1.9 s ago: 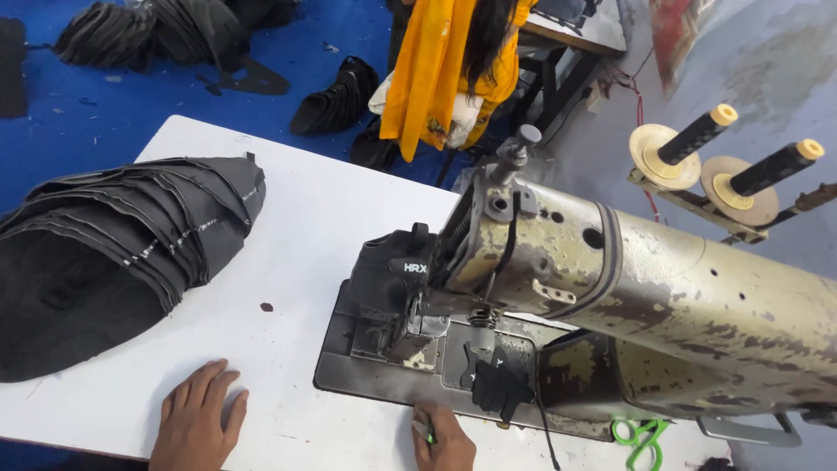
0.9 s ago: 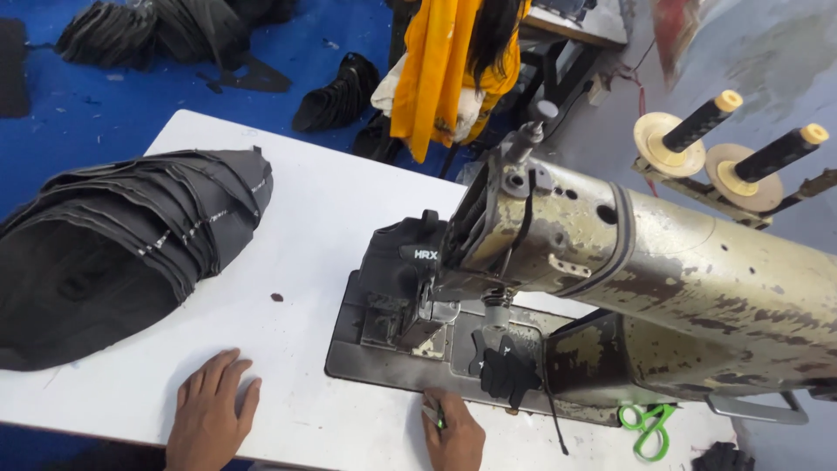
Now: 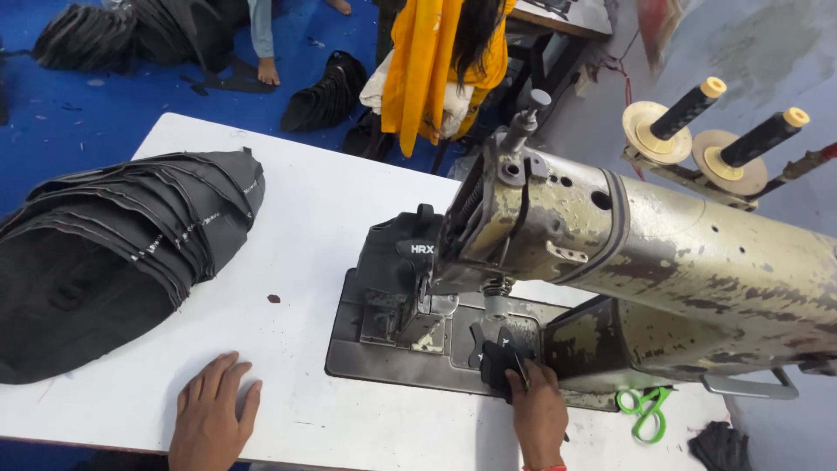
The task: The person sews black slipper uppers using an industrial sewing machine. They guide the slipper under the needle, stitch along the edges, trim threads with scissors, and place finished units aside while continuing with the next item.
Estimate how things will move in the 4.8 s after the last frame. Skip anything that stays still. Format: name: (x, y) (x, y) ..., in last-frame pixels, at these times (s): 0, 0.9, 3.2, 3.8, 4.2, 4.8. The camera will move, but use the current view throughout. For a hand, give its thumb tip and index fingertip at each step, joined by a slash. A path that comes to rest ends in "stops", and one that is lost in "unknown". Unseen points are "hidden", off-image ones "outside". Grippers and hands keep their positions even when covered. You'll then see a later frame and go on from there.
green thread snips: (445, 410) (448, 407) hidden hidden (488, 423) (489, 406)
black slipper upper: hidden hidden (369, 407) (437, 408) (431, 400) (420, 403)
black HRX heel patch with strap: (502, 366) (401, 411) hidden (478, 446) (431, 443) (425, 438)
left hand: (256, 389)/(243, 368) (401, 403)/(399, 386) outside/(348, 457) (408, 453)/(408, 403) (415, 414)/(423, 390) (421, 409)/(412, 398)
right hand: (514, 371)/(528, 363) (419, 408)/(421, 388) (449, 452)/(431, 429) (513, 429)/(517, 416) (442, 424)/(482, 383) (444, 424)/(472, 383)

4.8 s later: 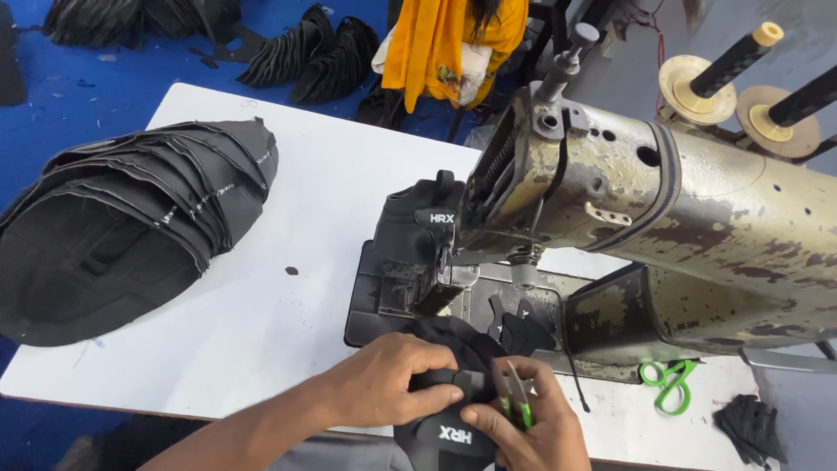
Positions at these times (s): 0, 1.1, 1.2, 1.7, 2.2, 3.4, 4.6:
green thread snips: (521, 396) (513, 379) (512, 380) (515, 383) (519, 379) (511, 377) (498, 277)
black slipper upper: (451, 392) (445, 398) (445, 398) (445, 398) (451, 395) (441, 398) (434, 302)
black HRX heel patch with strap: (456, 428) (450, 414) (450, 415) (448, 415) (452, 414) (442, 412) (430, 303)
left hand: (456, 399)/(445, 387) (450, 385)/(445, 376) (449, 386)/(445, 376) (449, 388)/(443, 380) (450, 385)/(442, 372) (441, 383)/(434, 372) (429, 271)/(429, 277)
right hand: (474, 414)/(502, 372) (460, 412)/(489, 375) (459, 413)/(489, 377) (466, 416)/(487, 377) (469, 416)/(488, 374) (460, 412)/(487, 377) (442, 295)/(467, 272)

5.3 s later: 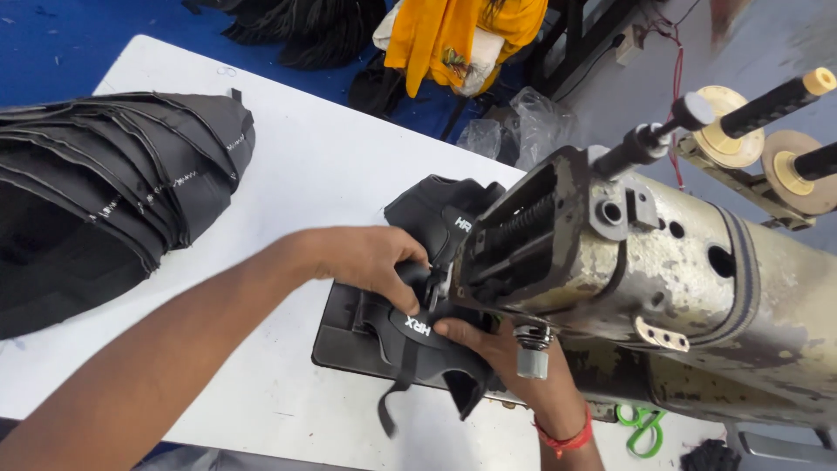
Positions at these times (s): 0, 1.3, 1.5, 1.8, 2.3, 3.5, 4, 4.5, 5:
green thread snips: hidden (486, 346) (487, 345) hidden hidden hidden hidden (510, 403) (454, 406)
black slipper upper: (437, 216) (437, 216) (437, 216) (437, 216) (437, 216) (437, 216) (367, 253) (344, 413) (359, 291)
black slipper upper: (432, 340) (424, 336) (426, 335) (421, 316) (415, 298) (400, 339) (421, 342) stops
black HRX heel patch with strap: (418, 324) (417, 297) (420, 293) (412, 286) (401, 284) (399, 316) (416, 343) (416, 343) (423, 344)
left hand: (408, 315)/(418, 290) (415, 313)/(426, 253) (417, 312)/(426, 255) (415, 310)/(410, 258) (401, 309)/(366, 261) (378, 298)/(369, 299) (368, 270)/(332, 237) (367, 308)/(316, 315) (330, 309)/(309, 295)
right hand: (440, 331)/(456, 302) (457, 326)/(474, 323) (462, 320)/(478, 315) (486, 323)/(477, 297) (486, 279)/(483, 259) (520, 318)/(519, 309) (560, 384)/(561, 368) (488, 402)/(516, 381) (408, 390)/(449, 359)

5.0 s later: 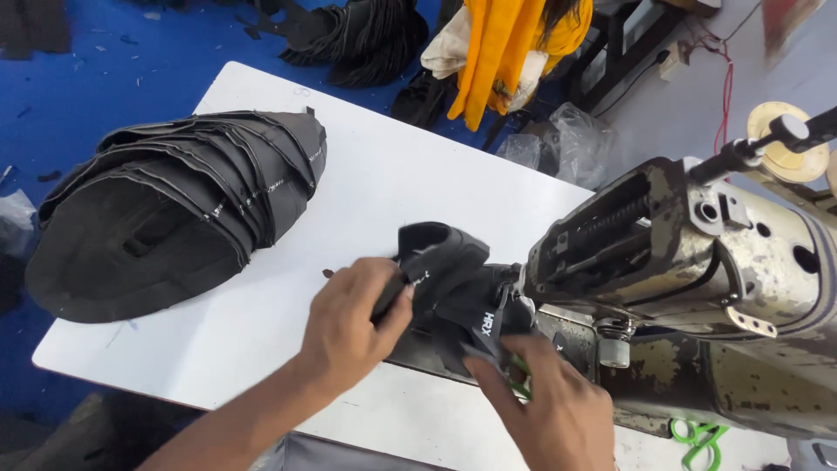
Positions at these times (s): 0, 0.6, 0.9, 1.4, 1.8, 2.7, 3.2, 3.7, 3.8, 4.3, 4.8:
green thread snips: (518, 379) (546, 387) (558, 391) (587, 359) (581, 343) (554, 324) (553, 323) (553, 322) (555, 320) (554, 319) (575, 360)
black slipper upper: (429, 272) (419, 238) (416, 139) stops
black slipper upper: (484, 321) (476, 294) (479, 321) (484, 323) (485, 322) (480, 316) (483, 315) (483, 316) (481, 315) (482, 315) (491, 315)
black HRX heel patch with strap: (487, 323) (485, 324) (484, 324) (484, 319) (483, 316) (485, 299) (486, 310) (487, 310) (485, 303) (488, 309) (491, 312)
left hand: (405, 287)/(387, 272) (403, 288)/(379, 268) (421, 294)/(403, 219) (486, 330)/(480, 290) (483, 323)/(478, 290) (473, 300)/(477, 286) (479, 324)/(482, 283) (482, 319)/(480, 284) (479, 313)/(480, 283) (474, 317)/(479, 283) (488, 321)/(483, 285)
right hand: (474, 363)/(512, 338) (435, 298)/(467, 303) (529, 364)/(538, 350) (559, 353)/(554, 330) (551, 337)/(543, 324) (511, 325)/(524, 342) (509, 323)/(532, 322) (508, 323)/(516, 313) (510, 321)/(513, 311) (511, 320)/(509, 315) (576, 313)/(557, 306)

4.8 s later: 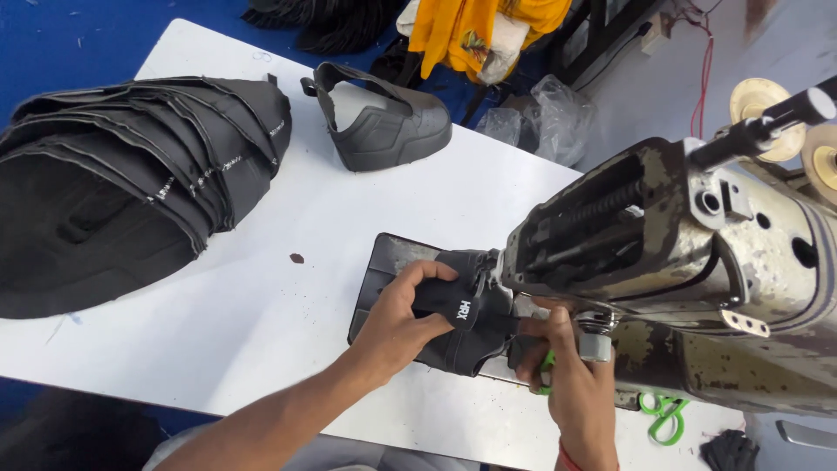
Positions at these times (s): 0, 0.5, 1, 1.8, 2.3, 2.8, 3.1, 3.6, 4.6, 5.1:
green thread snips: (549, 358) (551, 340) (543, 339) (532, 329) (524, 332) (525, 315) (524, 309) (500, 374) (481, 386) (488, 356)
black slipper upper: (464, 311) (464, 313) (461, 313) (461, 311) (457, 303) (452, 293) (449, 285) (454, 285) (456, 287) (458, 268)
black HRX heel patch with strap: (464, 309) (464, 310) (463, 309) (463, 308) (458, 308) (458, 294) (458, 282) (459, 282) (462, 282) (470, 258)
left hand: (461, 320)/(456, 280) (459, 320)/(454, 282) (463, 319)/(453, 280) (457, 320)/(443, 265) (456, 306)/(457, 284) (457, 285)/(458, 262) (456, 277)/(449, 257) (453, 302)/(448, 247) (460, 302)/(436, 237) (465, 284)/(456, 227)
right hand: (552, 310)/(532, 302) (508, 323)/(515, 310) (502, 322)/(515, 302) (485, 316)/(497, 297) (478, 313)/(493, 294) (485, 289)/(490, 302) (493, 285)/(490, 298) (464, 352)/(499, 321) (457, 359)/(475, 330) (476, 335)/(490, 296)

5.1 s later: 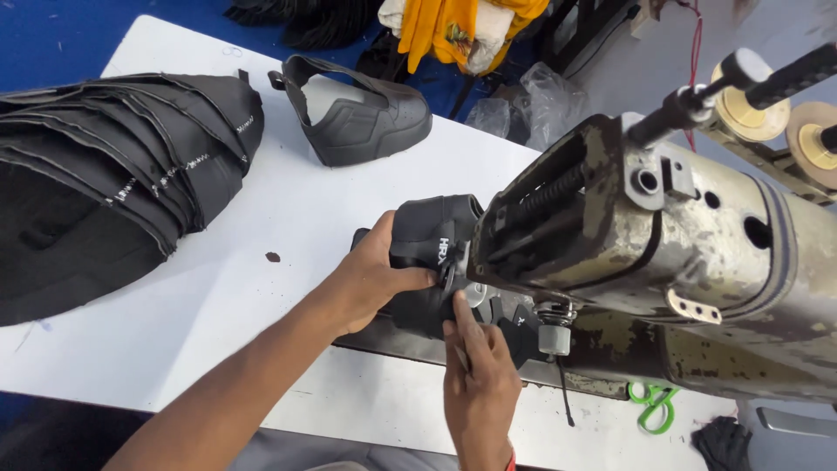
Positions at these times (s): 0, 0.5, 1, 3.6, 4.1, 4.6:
green thread snips: (462, 353) (474, 348) (480, 339) hidden hidden hidden
black slipper upper: (432, 264) (429, 266) (429, 262) (433, 284) (431, 294) (414, 292)
black HRX heel patch with strap: (443, 254) (438, 252) (437, 245) (420, 270) (422, 278) (415, 283)
left hand: (435, 281)/(428, 223) (435, 281)/(420, 231) (435, 270)/(421, 226) (432, 278)/(442, 249) (412, 301)/(446, 255) (406, 306)/(440, 247)
right hand: (450, 331)/(463, 292) (460, 324)/(466, 289) (463, 314)/(467, 280) unknown

